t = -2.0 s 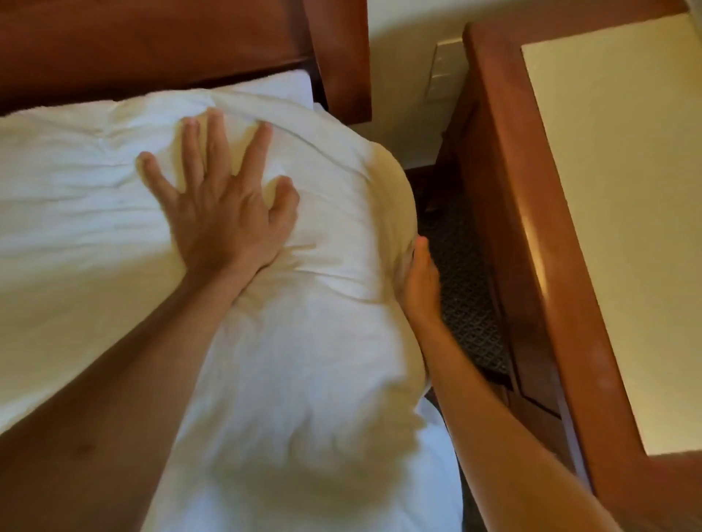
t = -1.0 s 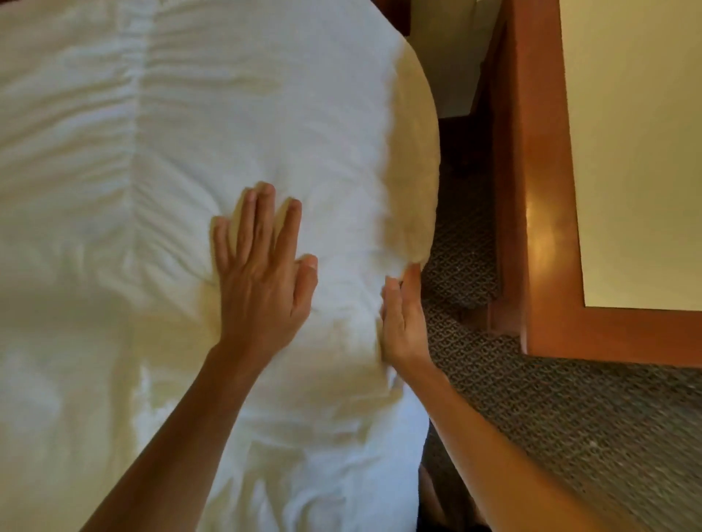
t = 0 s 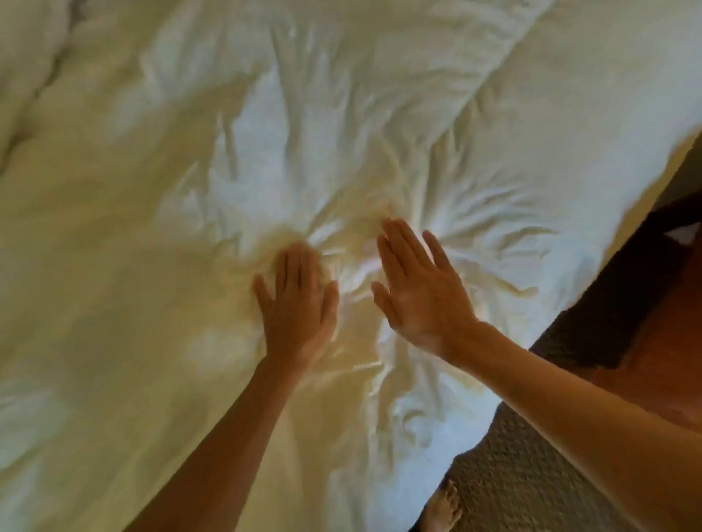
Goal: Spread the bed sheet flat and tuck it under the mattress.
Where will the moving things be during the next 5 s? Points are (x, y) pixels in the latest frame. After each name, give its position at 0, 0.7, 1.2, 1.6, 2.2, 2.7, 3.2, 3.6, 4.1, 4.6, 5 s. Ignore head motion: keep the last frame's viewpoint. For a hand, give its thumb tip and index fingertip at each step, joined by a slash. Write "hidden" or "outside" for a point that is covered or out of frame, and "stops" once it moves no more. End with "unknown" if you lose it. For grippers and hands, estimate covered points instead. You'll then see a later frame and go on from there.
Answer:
white duvet: (219, 241) (152, 110) (120, 77) (128, 77) (335, 28) (361, 22) (345, 13) (271, 184) (285, 265) (349, 277) (305, 337)
left hand: (330, 285)/(307, 255) (207, 173)/(180, 151) (166, 122)/(144, 106) (197, 25)/(191, 12) outside outside outside (368, 251)/(344, 215) (424, 291)/(432, 250) (440, 269)/(425, 226) (438, 307)/(431, 274)
right hand: (375, 278)/(384, 237) (234, 159)/(225, 125) (187, 122)/(181, 99) outside outside outside (533, 106)/(529, 61) (463, 304)/(453, 265) (483, 324)/(477, 290) (492, 350)/(511, 328) (454, 394)/(472, 365)

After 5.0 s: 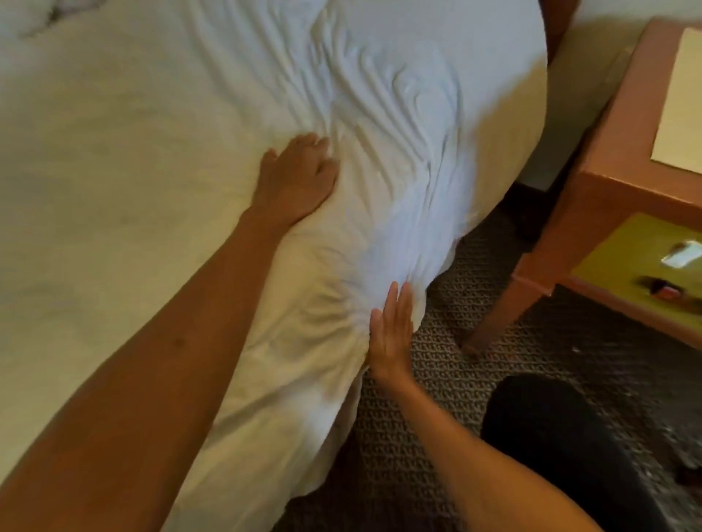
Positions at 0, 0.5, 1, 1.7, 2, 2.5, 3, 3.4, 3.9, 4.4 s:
white duvet: (186, 186) (165, 332) (126, 377) (84, 264) outside outside outside outside outside (19, 455)
left hand: (328, 153)/(325, 138) (295, 458)/(294, 406) (263, 522)/(278, 468) (51, 369)/(2, 334) (49, 374)/(20, 329) (61, 329)/(51, 304) outside outside outside outside
right hand: (377, 304)/(398, 280) (364, 326)/(391, 297) (344, 393)/(366, 349) (281, 190)/(277, 160) (116, 335)/(114, 290) (145, 260)/(116, 235) (76, 284)/(44, 260) outside (74, 470)/(50, 390) outside

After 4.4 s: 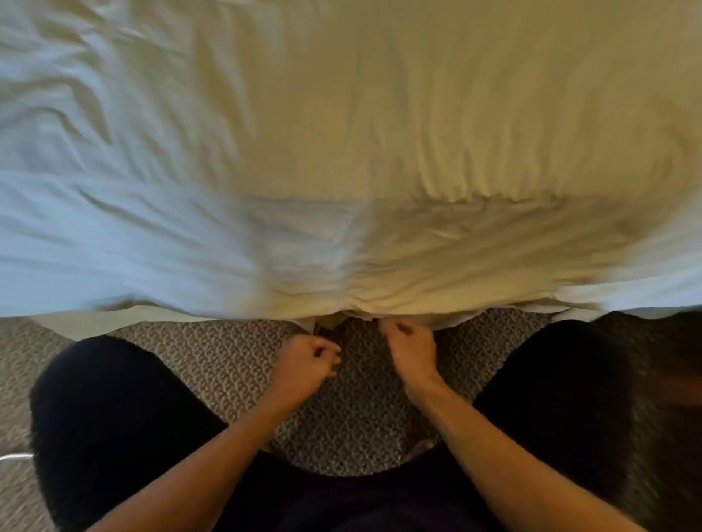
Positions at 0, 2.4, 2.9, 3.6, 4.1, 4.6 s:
white duvet: (340, 132) outside outside outside outside outside
left hand: (328, 338)/(339, 331) (70, 300)/(62, 286) outside/(14, 285) outside outside outside
right hand: (383, 322)/(376, 320) (126, 309)/(110, 300) (82, 301)/(103, 279) outside outside outside

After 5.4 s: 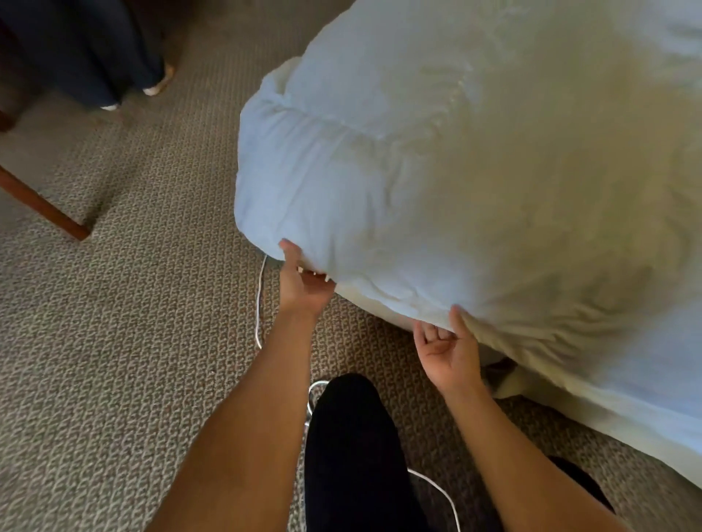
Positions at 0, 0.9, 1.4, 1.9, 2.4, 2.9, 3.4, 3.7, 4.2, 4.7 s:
white duvet: (505, 176) outside outside outside (690, 121) (656, 107) (636, 120) (632, 114) (677, 155) outside
left hand: (294, 234)/(319, 238) (502, 359)/(514, 352) (622, 303)/(633, 317) (592, 126)/(581, 99) (536, 37)/(506, 26) (599, 47)/(567, 38) (605, 70)/(590, 48) (620, 111)/(607, 91) (574, 246)/(554, 209) (539, 273)/(556, 209)
right hand: (444, 306)/(437, 306) outside/(660, 422) outside outside outside outside outside outside (697, 292)/(683, 239) (665, 353)/(700, 267)

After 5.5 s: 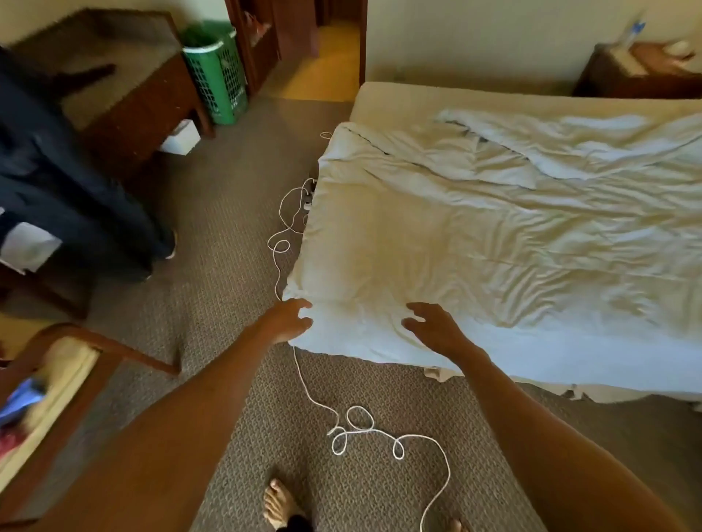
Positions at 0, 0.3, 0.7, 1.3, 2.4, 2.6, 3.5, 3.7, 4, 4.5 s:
white duvet: (526, 236) (526, 236) (526, 236) (526, 236) (526, 236) (457, 241) (460, 240) (457, 239) (432, 217) (400, 203)
left hand: (310, 321)/(309, 306) (246, 277)/(252, 271) (261, 220)/(268, 212) (306, 165)/(316, 167) (426, 206)/(438, 208) (422, 213)/(438, 217) (436, 212)/(452, 213) (444, 200)/(456, 192) (384, 202)/(398, 205) (340, 198)/(355, 202)
right hand: (402, 322)/(406, 306) (333, 294)/(344, 281) (326, 231)/(336, 225) (335, 188)/(347, 191) (420, 217)/(435, 217) (421, 234)/(434, 234) (419, 245)/(435, 254) (419, 273)/(433, 292) (369, 233)/(382, 246) (323, 234)/(338, 242)

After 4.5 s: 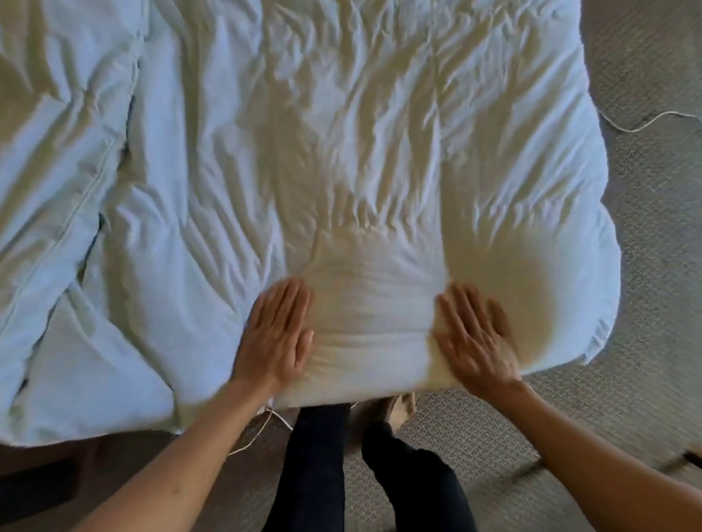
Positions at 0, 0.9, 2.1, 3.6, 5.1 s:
white duvet: (296, 165) (358, 279) (468, 239) hidden hidden
left hand: (309, 328)/(304, 288) (374, 366)/(392, 355) (497, 375)/(504, 374) outside outside
right hand: (437, 334)/(440, 295) (472, 366)/(456, 353) (574, 352)/(568, 354) outside/(34, 519) outside

